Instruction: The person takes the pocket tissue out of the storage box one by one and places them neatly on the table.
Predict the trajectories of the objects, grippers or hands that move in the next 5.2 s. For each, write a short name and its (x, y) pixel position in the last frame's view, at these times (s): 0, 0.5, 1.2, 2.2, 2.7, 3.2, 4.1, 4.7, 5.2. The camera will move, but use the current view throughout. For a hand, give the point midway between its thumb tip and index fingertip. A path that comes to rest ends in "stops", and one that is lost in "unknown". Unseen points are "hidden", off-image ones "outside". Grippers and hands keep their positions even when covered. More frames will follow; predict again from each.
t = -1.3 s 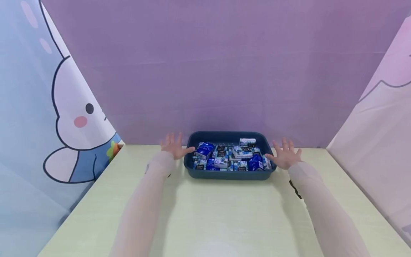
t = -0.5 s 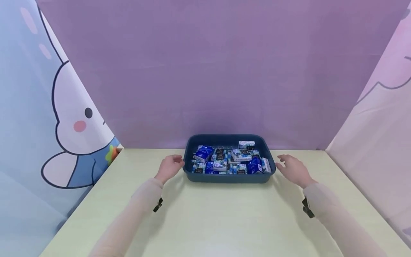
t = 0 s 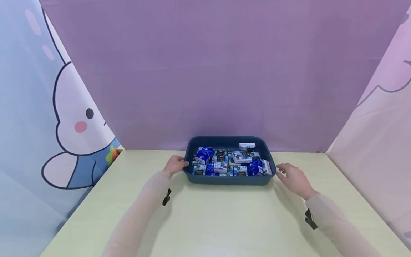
dark blue pocket tissue pack: (255, 168) (255, 168) (255, 168) (253, 168) (253, 168) (255, 166) (262, 163) (268, 180) (269, 194)
right hand: (277, 169) (277, 168) (262, 161) (252, 168) (252, 168) (253, 167) (263, 162) (268, 179) (268, 192)

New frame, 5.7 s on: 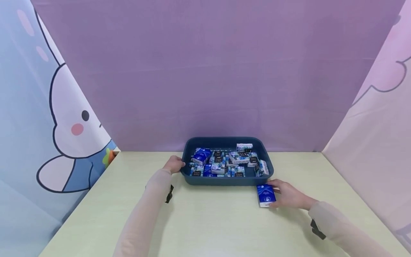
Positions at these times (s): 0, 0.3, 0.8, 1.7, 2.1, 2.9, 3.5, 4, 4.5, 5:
floral pocket tissue pack: (263, 168) (263, 168) (263, 168) (263, 168) (263, 168) (256, 170) (256, 171) (256, 170) (255, 168) (252, 159)
right hand: (266, 195) (267, 196) (267, 195) (273, 164) (261, 163) (257, 171) (257, 171) (257, 170) (257, 168) (251, 157)

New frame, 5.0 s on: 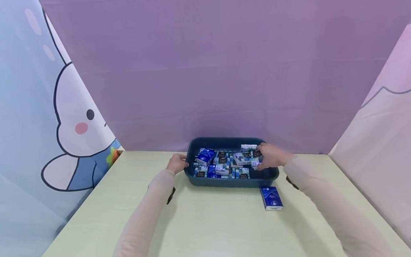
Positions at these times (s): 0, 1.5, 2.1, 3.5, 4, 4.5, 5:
floral pocket tissue pack: (258, 161) (250, 192) (251, 200) (255, 198) stops
right hand: (255, 159) (247, 192) (249, 200) (253, 199) (253, 199) (253, 199) (250, 193)

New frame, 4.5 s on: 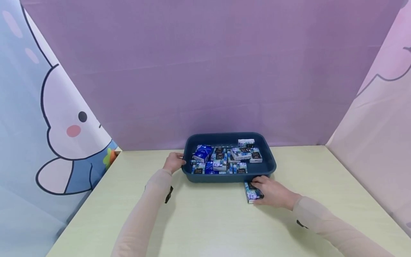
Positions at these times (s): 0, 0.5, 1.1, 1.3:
right hand: (252, 194) (248, 188) (247, 156) (247, 153)

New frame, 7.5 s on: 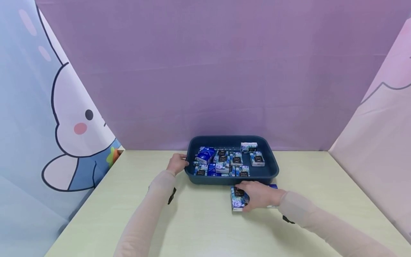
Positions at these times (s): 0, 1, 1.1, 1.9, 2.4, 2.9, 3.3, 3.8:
right hand: (237, 199) (239, 198) (239, 198) (238, 197) (238, 197) (241, 173) (249, 139) (255, 129)

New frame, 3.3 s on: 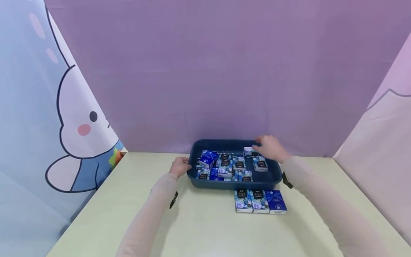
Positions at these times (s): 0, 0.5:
right hand: (252, 143) (258, 134)

